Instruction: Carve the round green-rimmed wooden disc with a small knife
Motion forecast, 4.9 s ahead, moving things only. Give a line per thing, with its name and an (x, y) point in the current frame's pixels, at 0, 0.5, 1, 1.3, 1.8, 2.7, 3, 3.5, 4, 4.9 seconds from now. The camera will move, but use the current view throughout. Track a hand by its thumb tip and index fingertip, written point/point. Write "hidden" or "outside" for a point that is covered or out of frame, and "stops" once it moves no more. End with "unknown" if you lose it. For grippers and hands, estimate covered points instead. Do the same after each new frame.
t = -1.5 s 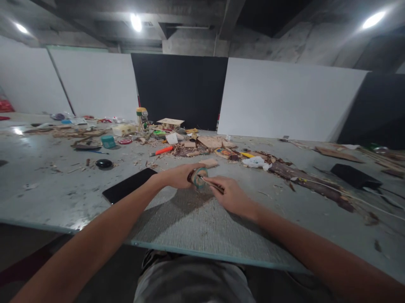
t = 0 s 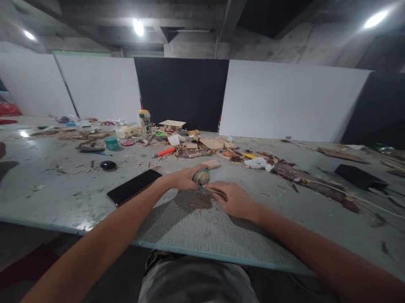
small wooden-handled carving knife: (213, 191) (219, 181) (218, 178) (218, 177) (218, 176) (216, 182) (213, 182) (212, 181) (211, 182) (222, 163)
left hand: (198, 189)/(211, 170) (205, 182)/(207, 167) (205, 172)/(210, 157) (206, 169)/(211, 159) (203, 158)/(212, 158) (205, 163)/(212, 168) (205, 162)/(214, 169) (205, 163)/(212, 166) (206, 166)/(209, 168) (202, 160)/(207, 164)
right hand: (214, 195)/(203, 188) (219, 183)/(210, 178) (220, 179)/(213, 175) (220, 179)/(213, 177) (221, 183)/(211, 171) (218, 187)/(207, 176) (217, 186)/(207, 176) (216, 183)/(206, 177) (214, 185)/(205, 181) (225, 167)/(225, 169)

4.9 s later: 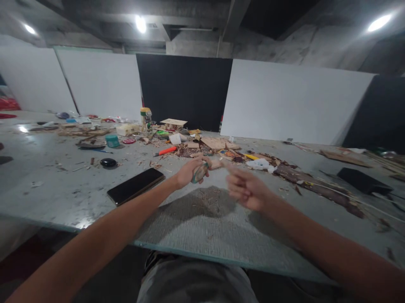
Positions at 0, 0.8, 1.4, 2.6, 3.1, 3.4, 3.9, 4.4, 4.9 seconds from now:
small wooden-handled carving knife: (226, 163) (214, 175) (212, 176) stops
left hand: (205, 160)/(209, 164) (208, 162)/(215, 167) (200, 161)/(210, 165) (196, 159)/(207, 158) (203, 159)/(211, 163) (203, 159)/(210, 163) (196, 161)/(212, 166) (199, 160)/(210, 165) (201, 162)/(210, 165)
right hand: (228, 167)/(229, 169) (210, 180)/(206, 183) (211, 180)/(208, 181) (212, 183)/(208, 180) (211, 185)/(205, 184) (212, 184)/(204, 183) (213, 181)/(206, 183) (214, 185)/(207, 175) (215, 184)/(207, 175)

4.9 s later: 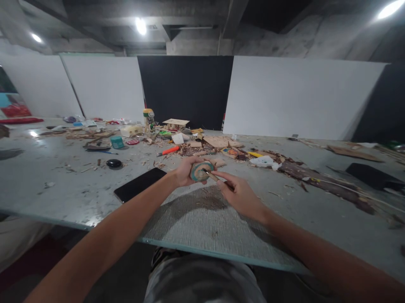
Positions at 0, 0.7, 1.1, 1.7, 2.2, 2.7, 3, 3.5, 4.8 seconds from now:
small wooden-handled carving knife: (214, 177) (215, 178) (214, 176) (213, 177) (214, 179) (212, 177) (214, 175) (215, 173) (221, 173)
right hand: (218, 182)/(210, 173) (215, 180)/(213, 186) (216, 178)/(214, 188) (216, 180)/(210, 181) (217, 181)/(212, 185) (214, 180)/(216, 190) (215, 177)/(210, 184) (218, 174)/(209, 179) (224, 176)/(218, 173)

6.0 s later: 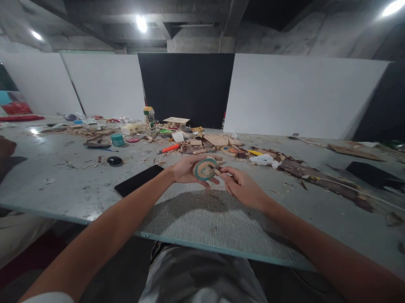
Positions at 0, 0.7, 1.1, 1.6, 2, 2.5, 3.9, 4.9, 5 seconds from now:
round green-rimmed wooden disc: (206, 169) (205, 168) (205, 169) (205, 169) (205, 170) (205, 172) (201, 180) stops
small wooden-handled carving knife: (219, 173) (215, 175) (215, 175) (215, 176) (218, 177) (218, 177) (215, 182) stops
left hand: (207, 155)/(221, 164) (207, 155)/(218, 163) (208, 156)/(218, 163) (208, 155)/(217, 166) (207, 153)/(219, 170) (211, 159)/(217, 172) (209, 175)/(211, 182) stops
right hand: (221, 174)/(216, 176) (217, 179)/(217, 187) (216, 179)/(214, 185) (216, 180)/(212, 180) (217, 180)/(212, 180) (218, 179)/(215, 186) (215, 184)/(213, 193) unknown

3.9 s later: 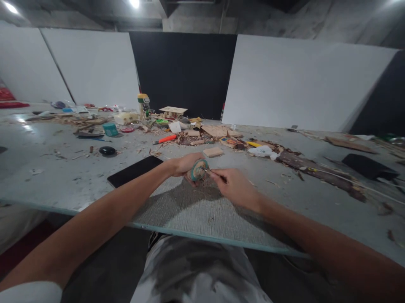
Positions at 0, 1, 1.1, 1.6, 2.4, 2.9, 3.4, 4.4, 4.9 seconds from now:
round green-rimmed wooden disc: (199, 171) (200, 171) (200, 170) (202, 171) (200, 171) (199, 165) (202, 167) (200, 160) (203, 161)
left hand: (207, 165)/(209, 173) (209, 167)/(210, 176) (209, 166)/(210, 175) (211, 168)/(210, 175) (208, 163)/(209, 176) (205, 153)/(211, 166) (209, 156)/(214, 165) (205, 151)/(211, 155) (206, 146)/(213, 155)

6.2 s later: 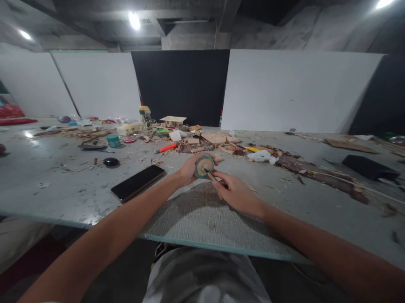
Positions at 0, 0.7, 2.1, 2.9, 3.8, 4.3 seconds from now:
round green-rimmed wooden disc: (204, 167) (205, 168) (204, 171) (204, 174) stops
left hand: (208, 155)/(215, 160) (210, 156)/(216, 162) (211, 159)/(215, 166) stops

